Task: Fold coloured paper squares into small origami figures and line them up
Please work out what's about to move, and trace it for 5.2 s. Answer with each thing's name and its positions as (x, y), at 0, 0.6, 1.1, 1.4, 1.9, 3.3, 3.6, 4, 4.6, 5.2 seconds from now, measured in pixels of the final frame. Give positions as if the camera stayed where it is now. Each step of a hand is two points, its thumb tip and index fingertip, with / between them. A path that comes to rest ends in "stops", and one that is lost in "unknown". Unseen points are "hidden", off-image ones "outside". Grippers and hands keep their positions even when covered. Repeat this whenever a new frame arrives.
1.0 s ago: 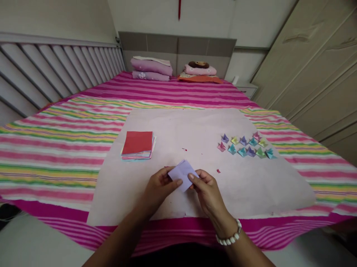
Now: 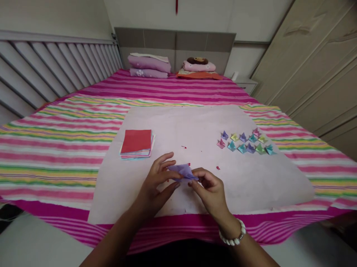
lavender origami paper: (184, 173) (181, 179) (181, 182) (180, 178) (181, 176) (181, 177) (182, 177) (182, 177) (182, 180) (180, 182)
left hand: (177, 182)/(181, 178) (175, 183)/(179, 186) (171, 183)/(176, 185) (170, 182)/(177, 180) (171, 178)/(176, 173) (180, 181)/(171, 176) (177, 174)/(167, 167) (178, 181)/(179, 177) (177, 180)/(180, 177) (176, 179)/(174, 181)
right hand: (189, 180)/(190, 178) (188, 184)/(186, 173) (188, 188)/(188, 179) (188, 186)/(182, 183) (191, 180)/(183, 181) (181, 183)/(184, 182) (184, 179)/(187, 177) (187, 178)/(189, 163) (185, 181)/(183, 176) (184, 180)/(185, 182)

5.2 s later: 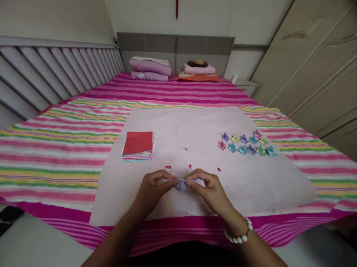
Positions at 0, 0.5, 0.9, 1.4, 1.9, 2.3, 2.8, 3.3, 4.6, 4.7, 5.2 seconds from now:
lavender origami paper: (182, 183) (180, 178) (183, 183) (184, 187) (184, 181) (182, 179) (179, 176) (182, 181) (180, 180) (179, 178) (182, 172)
left hand: (178, 180)/(176, 182) (183, 183)/(182, 175) (178, 180)/(182, 181) (180, 184)/(177, 182) (179, 177)/(174, 169) (181, 181)/(170, 165) (180, 181)/(176, 169) (181, 181)/(184, 173) (179, 170)/(177, 179) (178, 168)/(176, 177) (177, 177)/(170, 170)
right hand: (186, 181)/(187, 183) (187, 179)/(191, 182) (190, 175)/(188, 182) (187, 179)/(188, 187) (183, 179)/(184, 179) (185, 177)/(182, 178) (183, 175)/(183, 178) (186, 178)/(183, 174) (176, 185)/(177, 195) (175, 185)/(178, 194) (180, 179)/(183, 190)

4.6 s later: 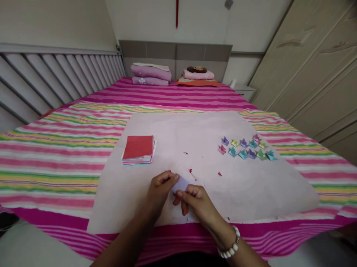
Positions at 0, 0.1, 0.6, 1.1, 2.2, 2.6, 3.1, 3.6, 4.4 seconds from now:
lavender origami paper: (180, 185) (179, 183) (182, 177) (182, 176) (183, 180) (183, 182) (183, 185) stops
left hand: (180, 174)/(178, 184) (178, 173)/(176, 182) (178, 182)/(170, 175) (176, 182)/(171, 177) (178, 185)/(176, 177) (178, 186)/(176, 179) (180, 188)/(175, 183) (182, 189)/(182, 189) (177, 186)/(181, 185)
right hand: (176, 190)/(177, 201) (176, 190)/(179, 200) (180, 184)/(183, 196) (187, 183)/(189, 166) (185, 182)/(184, 173) (186, 185)/(190, 181) (186, 190)/(189, 184) (184, 189)/(185, 184) (186, 187)/(184, 185)

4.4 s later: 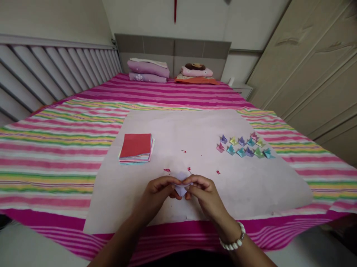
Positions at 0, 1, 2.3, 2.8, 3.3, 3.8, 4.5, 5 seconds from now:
lavender origami paper: (181, 185) (180, 181) (181, 182) (180, 183) (181, 182) (183, 188) (186, 194) (183, 194)
left hand: (176, 185)/(180, 184) (181, 185)/(180, 190) (178, 187)/(180, 181) (178, 185)/(179, 182) (179, 184)/(178, 183) (181, 185)/(180, 179) (184, 193)/(182, 191) (182, 190)/(183, 191)
right hand: (185, 186)/(183, 183) (182, 185)/(188, 161) (183, 185)/(184, 182) (183, 183)/(178, 179) (182, 184)/(182, 180) (187, 187)/(185, 179) (190, 189)/(186, 191) (185, 190)/(187, 192)

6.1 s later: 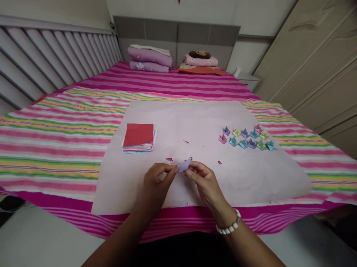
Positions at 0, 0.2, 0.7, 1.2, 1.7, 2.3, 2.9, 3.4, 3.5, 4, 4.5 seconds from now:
lavender origami paper: (184, 165) (186, 169) (183, 173) (182, 174) (181, 175) (176, 171) (183, 174) (180, 170) (180, 170) (180, 174) (182, 169)
left hand: (177, 169)/(178, 171) (183, 176)/(183, 175) (181, 173)/(183, 173) (182, 174)/(184, 175) (181, 174)/(183, 175) (177, 175)/(179, 173) (179, 177)/(179, 162) (178, 174)/(178, 174) (178, 173)/(176, 173) (183, 169)/(182, 169) (182, 163)/(180, 170)
right hand: (186, 170)/(186, 162) (188, 168)/(188, 168) (186, 171)/(186, 170) (185, 171)/(185, 170) (185, 172)/(184, 170) (179, 176)/(179, 172) (184, 172)/(182, 172) (185, 167)/(181, 163) (184, 170)/(181, 163) (181, 173)/(183, 172) (176, 172)/(178, 178)

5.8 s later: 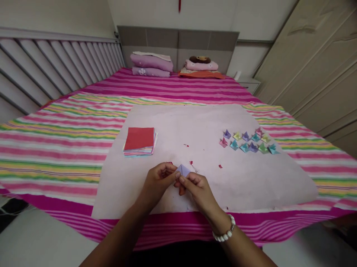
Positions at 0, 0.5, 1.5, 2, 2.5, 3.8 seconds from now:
lavender origami paper: (184, 171) (183, 174) (182, 178) stops
left hand: (181, 173)/(177, 171) (179, 176)/(177, 172) (181, 180)/(178, 176) (183, 181)/(181, 179) (180, 179)/(180, 180) (180, 179)/(179, 166)
right hand: (179, 177)/(178, 184) (185, 178)/(187, 171) (183, 178)/(184, 175) (181, 180)/(185, 178) (183, 179)/(185, 178) (183, 181)/(187, 158)

